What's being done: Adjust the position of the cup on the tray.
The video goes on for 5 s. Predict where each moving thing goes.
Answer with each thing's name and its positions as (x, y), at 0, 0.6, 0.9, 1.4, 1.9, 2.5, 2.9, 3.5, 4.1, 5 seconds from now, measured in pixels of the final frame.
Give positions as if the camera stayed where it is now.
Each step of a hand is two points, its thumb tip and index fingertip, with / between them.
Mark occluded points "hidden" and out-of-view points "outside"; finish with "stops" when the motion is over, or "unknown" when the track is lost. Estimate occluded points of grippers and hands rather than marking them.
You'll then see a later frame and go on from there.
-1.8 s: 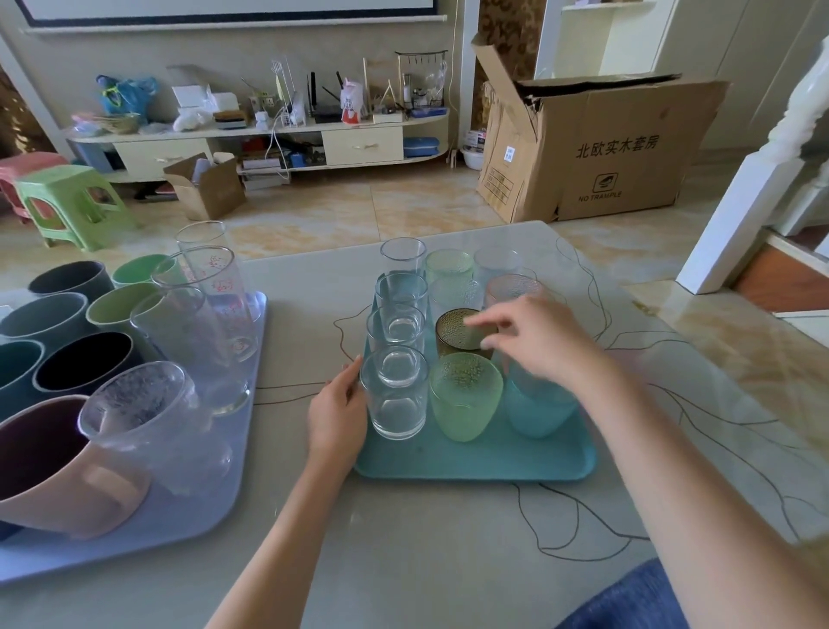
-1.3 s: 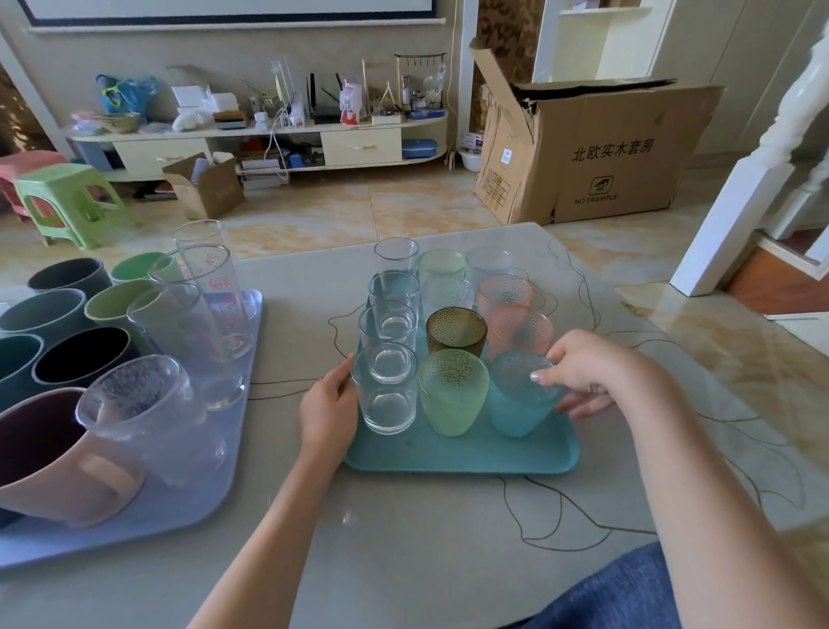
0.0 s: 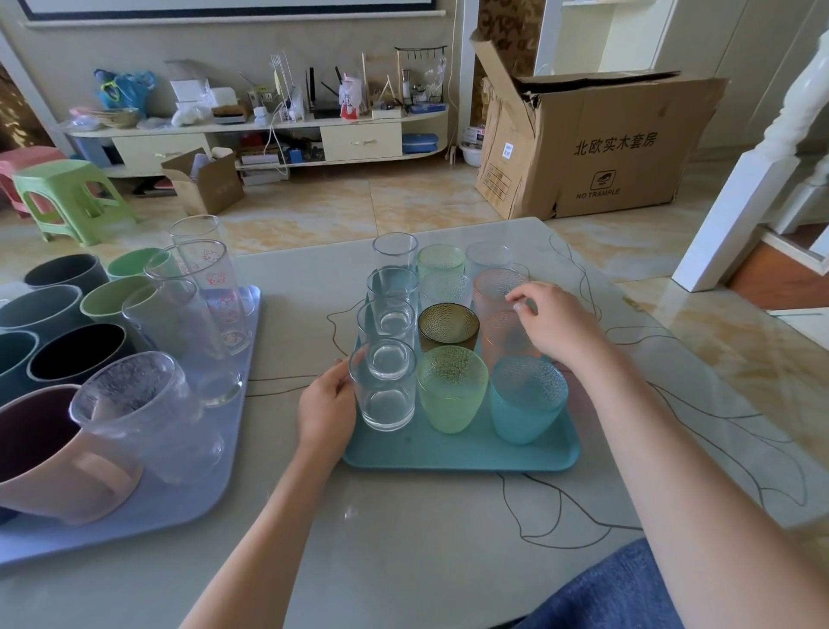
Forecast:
teal tray: (460, 385) (460, 385) (460, 385) (460, 385) (460, 385) (460, 385) (461, 383) (471, 358) (468, 352) (468, 352)
left hand: (350, 375)/(364, 351) (349, 376)/(366, 353) (348, 378)/(362, 362) (346, 381)/(363, 370) (349, 373)/(367, 350) (356, 376)/(364, 352) (341, 403)/(349, 368) (363, 388)/(362, 351) (158, 346)/(179, 324) outside
right hand: (521, 300)/(507, 297) (502, 258)/(494, 247) (499, 254)/(478, 262) (448, 238)/(425, 229) (400, 250)/(395, 259) (599, 271)/(581, 249) (558, 421)/(574, 419) (587, 377)/(576, 378) (420, 303)/(394, 293) (246, 405)/(261, 423)

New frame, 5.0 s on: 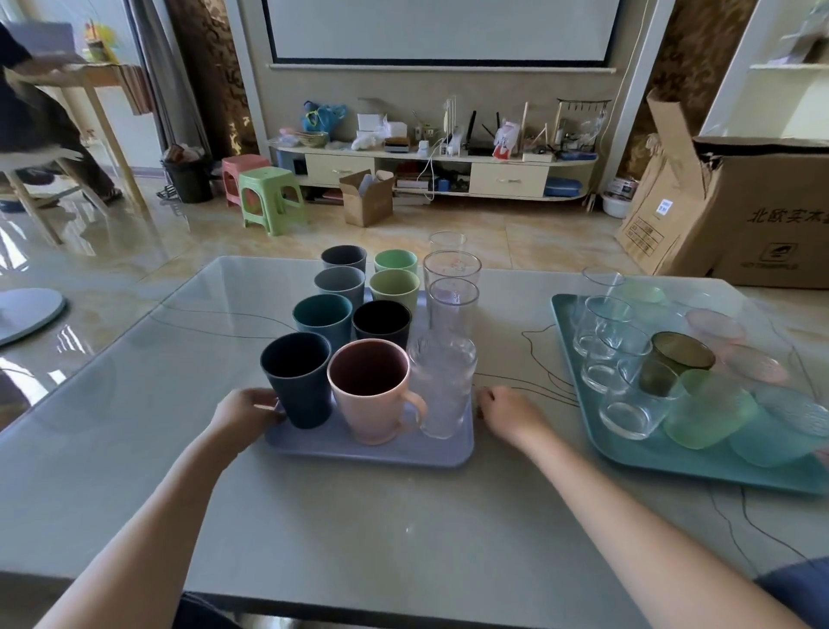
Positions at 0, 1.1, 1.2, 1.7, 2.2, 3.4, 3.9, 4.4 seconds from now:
lavender tray: (380, 374) (458, 381) stops
left hand: (281, 418)/(291, 403) (349, 380)/(354, 381) (353, 344)/(358, 345) (369, 303)/(393, 317) (381, 315)/(391, 327) unknown
right hand: (478, 390)/(479, 408) (569, 378)/(565, 395) (581, 349)/(569, 361) (579, 281)/(543, 291) (540, 287)/(523, 297) unknown

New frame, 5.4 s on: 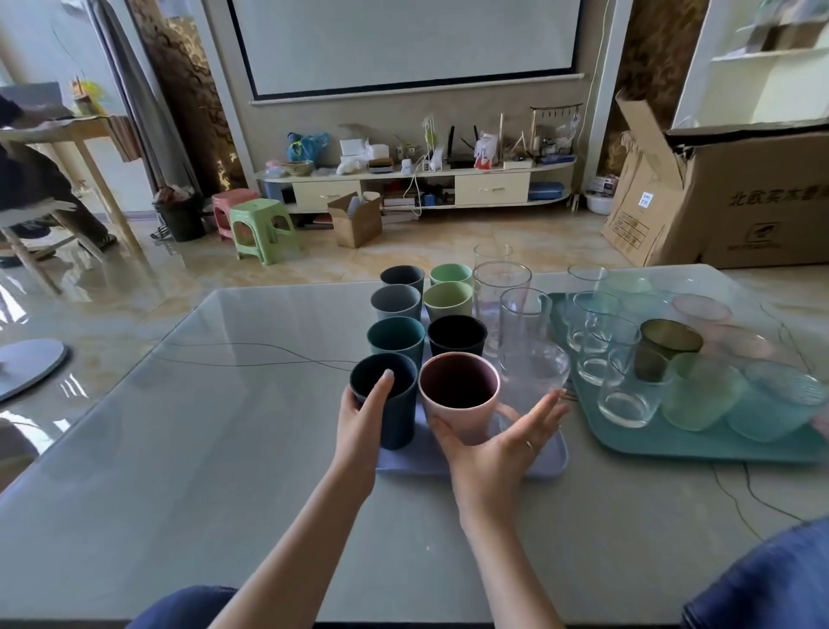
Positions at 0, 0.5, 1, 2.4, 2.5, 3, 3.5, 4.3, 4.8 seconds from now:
black cup: (457, 337) (457, 337) (457, 337) (426, 341) (430, 345) (430, 345) (430, 345) (430, 345) (441, 337)
left hand: (392, 372)/(383, 369) (395, 364)/(382, 364) (372, 380)/(378, 379) (393, 377)/(362, 354) (384, 379)/(365, 357) (368, 393)/(369, 362) (358, 389)/(359, 371) (353, 383)/(363, 370) (356, 375)/(361, 366)
right hand: (430, 410)/(555, 386) (431, 403)/(553, 380) (482, 400)/(498, 352) (459, 320)/(444, 316) (428, 329)/(412, 319) (418, 344)/(403, 346) (443, 332)/(424, 330) (403, 345)/(390, 346) (445, 330)/(459, 332)

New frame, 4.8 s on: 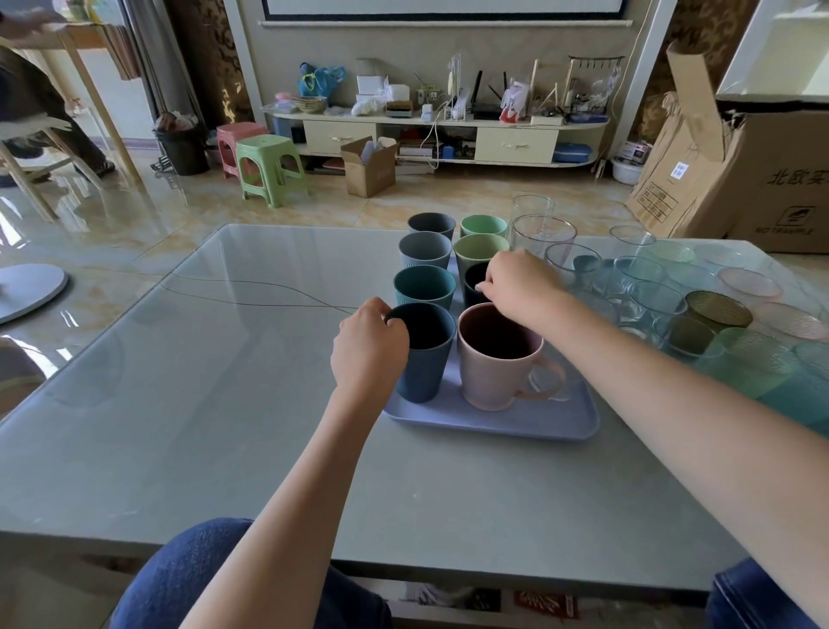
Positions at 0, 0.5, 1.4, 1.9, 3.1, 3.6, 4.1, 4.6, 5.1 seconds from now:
left hand: (387, 321)/(391, 313) (495, 365)/(499, 364) (455, 296)/(448, 275) (443, 301)/(439, 286) stops
right hand: (481, 284)/(494, 287) (472, 293)/(491, 305) (486, 251)/(481, 254) (469, 257)/(472, 264) (460, 231)/(452, 221) (506, 249)/(534, 197) (515, 253)/(554, 199) (505, 247)/(480, 261) (511, 252)/(489, 263)

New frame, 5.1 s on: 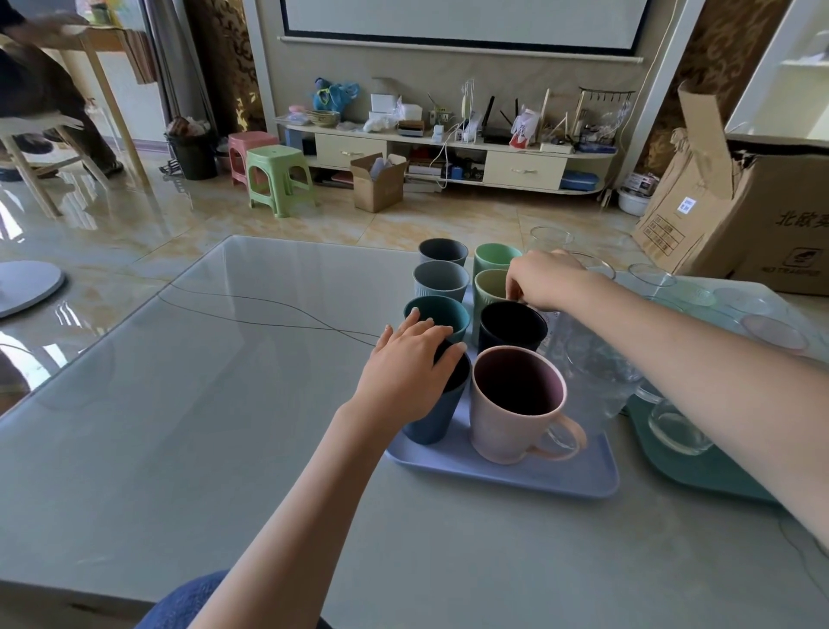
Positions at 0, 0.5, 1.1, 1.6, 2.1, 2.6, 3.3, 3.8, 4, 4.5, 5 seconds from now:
right hand: (529, 287)/(505, 297) (532, 249)/(507, 254) (520, 253)/(504, 259) (470, 254)/(456, 258) (469, 255)/(459, 242) (474, 263)/(468, 245) (508, 219)/(504, 208) (541, 254)/(544, 253) (544, 253)/(552, 248) (527, 240)/(538, 233) (525, 255)/(509, 264)

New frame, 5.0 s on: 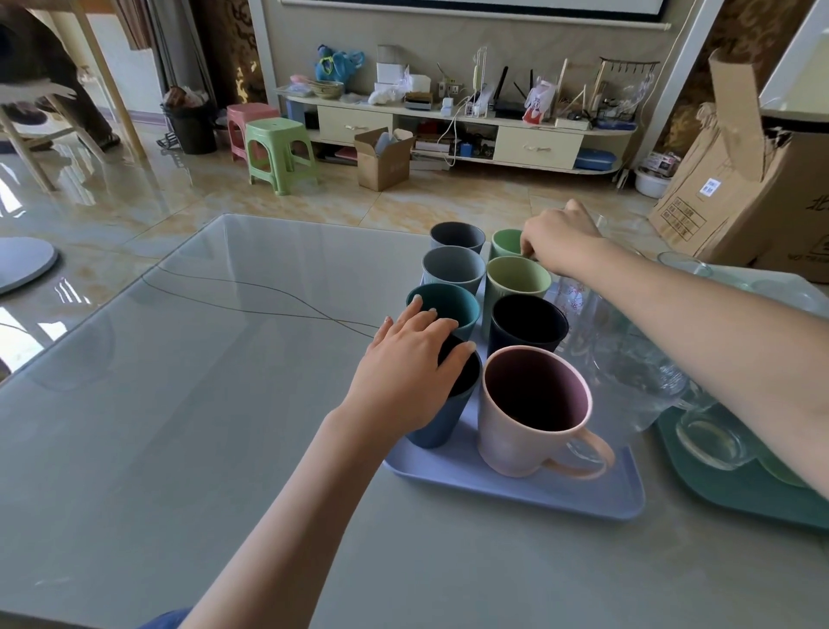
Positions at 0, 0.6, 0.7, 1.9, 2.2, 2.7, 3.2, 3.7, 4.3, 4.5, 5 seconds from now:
frosted clear tumbler: (630, 386) (630, 386) (630, 386) (630, 386) (630, 386) (630, 386) (630, 386) (630, 386) (624, 418) (625, 423) (627, 427)
left hand: (466, 336)/(458, 311) (469, 337)/(457, 311) (469, 337)/(457, 311) (468, 335)/(459, 310) (468, 337)/(459, 312) (467, 337)/(458, 312) (468, 335)/(457, 308) (540, 402)/(541, 358) (545, 421)/(552, 402) stops
right hand: (543, 240)/(524, 250) (519, 276)/(527, 282) (521, 276)/(532, 283) (524, 252)/(499, 245) (524, 263)/(539, 243) (530, 258)/(547, 231) (523, 245)/(541, 232) (610, 278)/(605, 276) (636, 409)/(644, 410) (654, 418)/(665, 425) (659, 425)/(653, 422)

